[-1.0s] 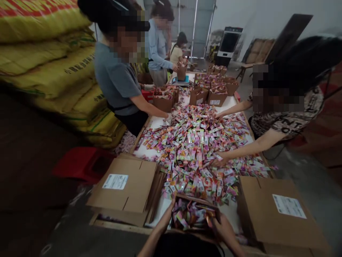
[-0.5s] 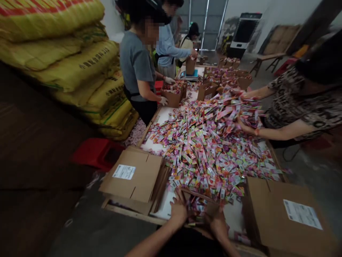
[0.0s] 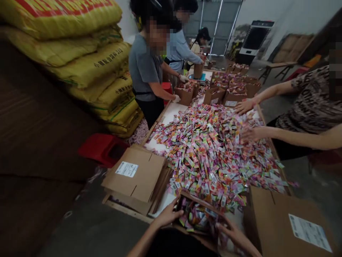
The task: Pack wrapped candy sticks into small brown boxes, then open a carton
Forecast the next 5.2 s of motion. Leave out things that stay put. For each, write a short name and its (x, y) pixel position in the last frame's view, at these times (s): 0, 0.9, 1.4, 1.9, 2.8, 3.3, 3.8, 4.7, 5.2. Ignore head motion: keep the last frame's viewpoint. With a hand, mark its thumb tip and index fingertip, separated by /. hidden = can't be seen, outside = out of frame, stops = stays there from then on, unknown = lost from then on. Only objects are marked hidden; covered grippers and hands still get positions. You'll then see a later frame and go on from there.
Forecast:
small brown cardboard box: (200, 218) (209, 205) (201, 218) (216, 255) (209, 247) (220, 247) (209, 238) (212, 234) (234, 243)
handful of wrapped candy sticks: hidden (210, 175) (198, 208) (204, 224) hidden hidden hidden hidden hidden
left hand: (185, 213)/(182, 195) (186, 205)/(183, 196) (185, 206)/(183, 197) (195, 221)/(201, 218) (185, 208)/(184, 209) (183, 205)/(180, 206) (192, 208)/(191, 209) (178, 198)/(179, 203) (180, 189)/(181, 195)

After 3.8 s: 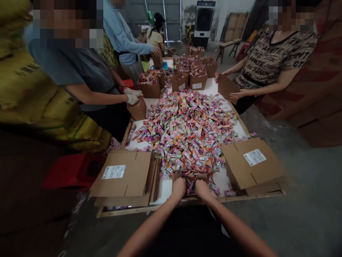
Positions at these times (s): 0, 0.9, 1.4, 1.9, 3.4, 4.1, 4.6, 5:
small brown cardboard box: (190, 186) (193, 183) (197, 171) (229, 119) (214, 67) stops
small brown cardboard box: (123, 173) (123, 173) (123, 173) (123, 173) (119, 180) (182, 179) (190, 184) (188, 183)
left hand: (185, 183)/(184, 184) (169, 180)/(172, 183) (167, 170)/(170, 175) (165, 175)/(166, 174) (137, 188)/(137, 197) (163, 187)/(163, 182) (178, 196)/(170, 174) (180, 201)/(180, 185)

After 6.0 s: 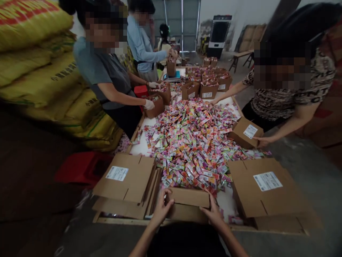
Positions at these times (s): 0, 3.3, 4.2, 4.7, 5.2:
small brown cardboard box: (187, 204) (179, 176) hidden hidden (172, 167)
handful of wrapped candy sticks: hidden hidden (215, 157) (212, 143) (211, 138)
left hand: (173, 199)/(171, 194) (165, 182)/(169, 183) unknown
right hand: (201, 207)/(205, 189) (184, 180)/(179, 169) unknown

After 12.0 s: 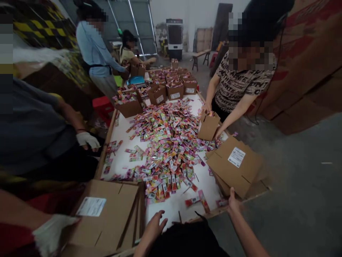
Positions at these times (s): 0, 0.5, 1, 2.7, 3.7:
small brown cardboard box: hidden hidden (243, 154) (171, 214) (177, 212)
left hand: (164, 220)/(164, 214) (163, 222)/(164, 215) (155, 216)/(155, 210) (154, 218)/(153, 207) (163, 217)/(164, 202)

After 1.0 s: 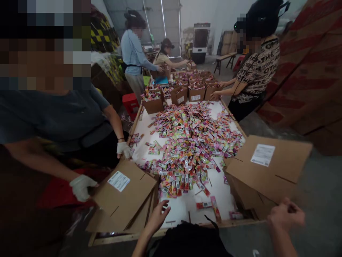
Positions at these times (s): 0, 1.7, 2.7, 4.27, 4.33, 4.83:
small brown cardboard box: (268, 166) (185, 209) (189, 209) (179, 202) stops
left hand: (169, 206)/(169, 201) (169, 208)/(168, 198) (176, 209)/(178, 196) (175, 208)/(171, 208) (176, 206)/(174, 206) (176, 203)/(175, 203)

